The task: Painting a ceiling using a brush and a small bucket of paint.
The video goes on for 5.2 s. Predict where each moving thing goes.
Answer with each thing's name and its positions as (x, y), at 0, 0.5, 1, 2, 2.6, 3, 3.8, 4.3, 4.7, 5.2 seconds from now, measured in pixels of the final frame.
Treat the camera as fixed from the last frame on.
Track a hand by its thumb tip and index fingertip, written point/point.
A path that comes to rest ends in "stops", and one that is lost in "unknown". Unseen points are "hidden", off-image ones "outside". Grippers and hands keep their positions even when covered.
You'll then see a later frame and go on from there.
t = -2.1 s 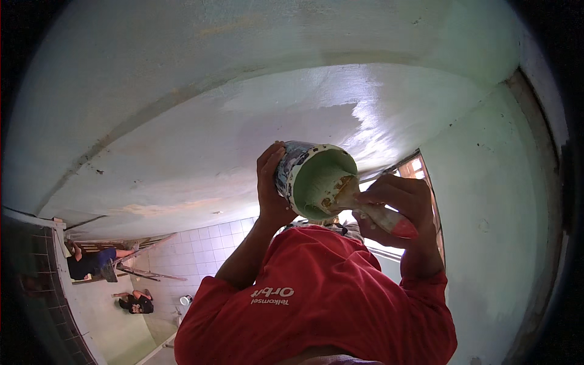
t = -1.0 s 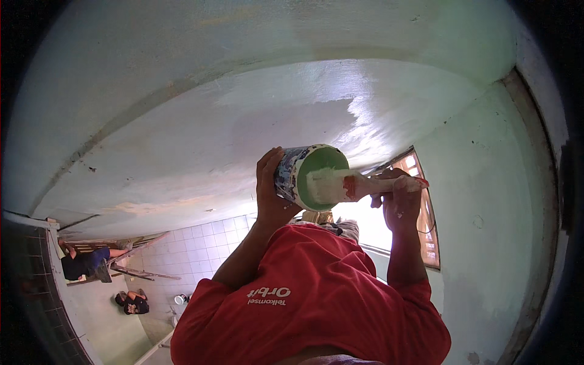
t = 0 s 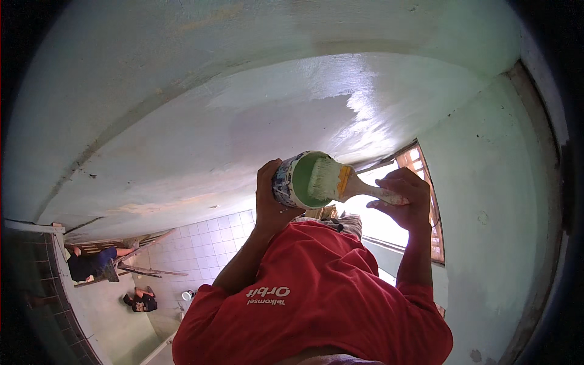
small paint bucket: (304, 180) (306, 184) (307, 186) (293, 182) (228, 203) (222, 218) (223, 210) (227, 210) (229, 215) (215, 214)
paintbrush with red-tipped handle: (351, 184) (349, 189) (348, 192) (366, 150) (282, 135) (355, 117) (252, 146) (349, 130) (264, 138) (358, 109)
left hand: (310, 206)/(280, 162) (305, 210)/(283, 167) (305, 211)/(284, 171) (304, 207)/(271, 169) (261, 223)/(226, 196) (252, 229)/(222, 210) (265, 227)/(243, 200) (264, 227)/(231, 200) (271, 233)/(244, 204) (252, 230)/(219, 204)
right hand: (368, 207)/(379, 181) (371, 213)/(377, 183) (370, 203)/(368, 188) (378, 176)/(369, 166) (279, 159)/(282, 147) (366, 141)/(365, 129) (264, 163)/(263, 155) (339, 149)/(343, 142) (281, 156)/(280, 150) (343, 130)/(352, 122)

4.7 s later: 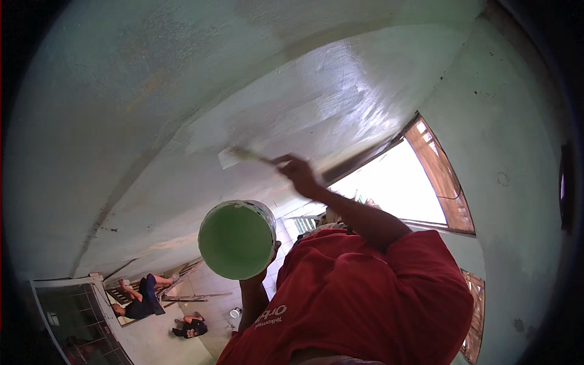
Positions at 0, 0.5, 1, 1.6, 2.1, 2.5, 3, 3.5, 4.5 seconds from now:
small paint bucket: (237, 239) (225, 241) (221, 229) (221, 232) (228, 236) (223, 233) (222, 237) (234, 222) (235, 226)
paintbrush with red-tipped handle: (256, 158) (338, 104) (302, 114) (234, 160) (412, 91) (218, 181) (397, 105) (247, 174) (269, 159)
left hand: (280, 247)/(248, 227) (263, 247)/(226, 231) (259, 239)/(221, 221) (265, 241)/(227, 224) (268, 247)/(232, 226) (267, 243)/(234, 223) (261, 246)/(221, 228) (278, 236)/(246, 212) (274, 238)/(240, 216)
right hand: (277, 170)/(275, 164) (329, 129)/(335, 119) (326, 138)/(319, 121) (240, 187)/(244, 174) (398, 106)/(397, 96) (234, 201)/(234, 189) (394, 120)/(396, 113) (259, 192)/(258, 180) (282, 169)/(278, 164)

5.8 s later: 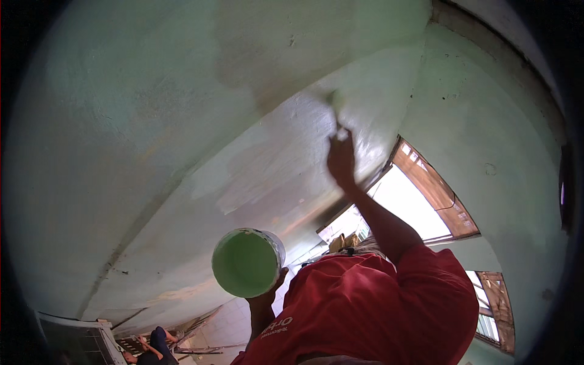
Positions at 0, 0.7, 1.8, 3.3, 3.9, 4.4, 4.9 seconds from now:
small paint bucket: (248, 263) (251, 260) (255, 246) (262, 273) (261, 269) (258, 269) (267, 267)
paintbrush with red-tipped handle: (336, 113) (400, 105) (322, 114) (389, 108) (257, 214) (386, 113) (279, 183)
left hand: (285, 270)/(251, 249) (286, 271)/(246, 250) (289, 261)/(253, 236) (288, 280)/(261, 257) (283, 279)/(264, 260) (287, 280)/(250, 262) (289, 275)/(273, 259)
right hand: (328, 140)/(336, 131) (392, 121)/(394, 110) (309, 139)/(326, 127) (391, 128)/(390, 124) (275, 225)/(271, 219) (382, 135)/(386, 126) (303, 196)/(298, 195)

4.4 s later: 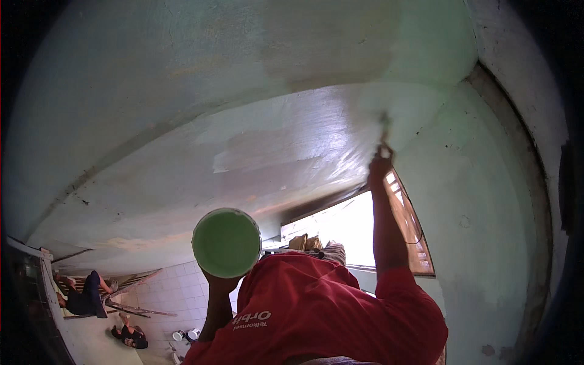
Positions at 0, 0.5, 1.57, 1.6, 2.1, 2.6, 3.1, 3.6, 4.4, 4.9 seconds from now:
small paint bucket: (226, 243) (232, 244) (255, 208) (255, 206) (250, 200) (248, 210) (246, 213) (249, 217) (247, 222) (242, 225)
paintbrush with red-tipped handle: (384, 135) (267, 164) (350, 116) (350, 112) (309, 155) outside (167, 50) outside hidden (234, 120)
left hand: (252, 261)/(222, 232) (252, 258)/(241, 236) (271, 235)/(227, 200) (270, 233)/(227, 198) (268, 221)/(216, 189) (266, 230)/(215, 200) (268, 233)/(216, 202) (269, 236)/(218, 205) (266, 240)/(217, 209) (264, 242)/(215, 212)
right hand: (374, 153)/(381, 146) (287, 184)/(282, 181) (393, 135)/(387, 133) (390, 135)/(386, 134) (347, 188)/(374, 167) outside (187, 80)/(182, 73) unknown

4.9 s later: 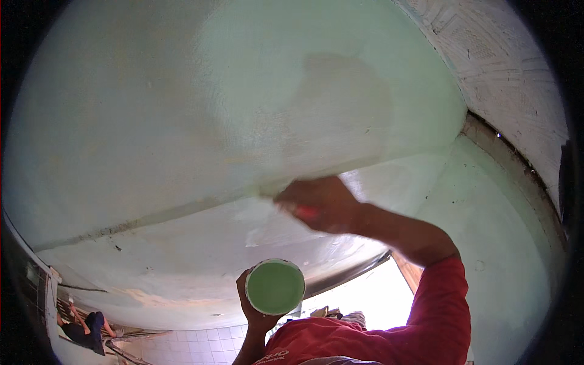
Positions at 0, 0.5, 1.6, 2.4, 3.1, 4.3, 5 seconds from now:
small paint bucket: (275, 287) (274, 283) (269, 302) (269, 293) (291, 272) (299, 272) (300, 272)
paintbrush with red-tipped handle: (281, 198) (328, 105) (315, 138) (338, 141) (348, 260) (332, 270) (343, 249)
left hand: (293, 304)/(251, 274) (295, 302)/(251, 270) (284, 314)/(252, 289) (295, 310)/(249, 280) (300, 282)/(262, 256) (305, 282)/(265, 259) (310, 289)/(273, 261)
right hand: (290, 208)/(282, 200) (337, 132)/(327, 122) (330, 149)/(328, 145) (358, 153)/(363, 143) (369, 273)/(380, 247) (338, 277)/(353, 257) (370, 237)/(359, 241)

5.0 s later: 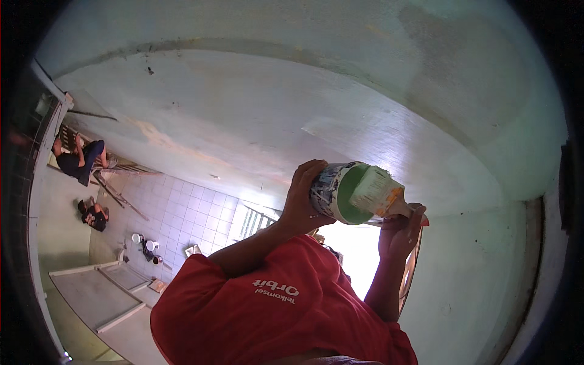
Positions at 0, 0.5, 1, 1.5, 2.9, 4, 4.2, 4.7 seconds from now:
small paint bucket: (342, 193) (342, 186) (336, 181) (337, 180) (319, 173) (317, 178) (304, 176) (316, 178)
paintbrush with red-tipped handle: (392, 200) (388, 190) (380, 181) (399, 184) outside hidden hidden outside
left hand: (336, 215)/(325, 164) (339, 214)/(321, 159) (334, 211)/(314, 157) (334, 209)/(314, 158) (326, 204)/(296, 159) (323, 208)/(295, 161) (313, 205)/(282, 161) (323, 209)/(296, 158)
right hand: (422, 210)/(411, 205) (398, 212)/(403, 200) (401, 193)/(392, 191) (427, 193)/(417, 188) outside unknown

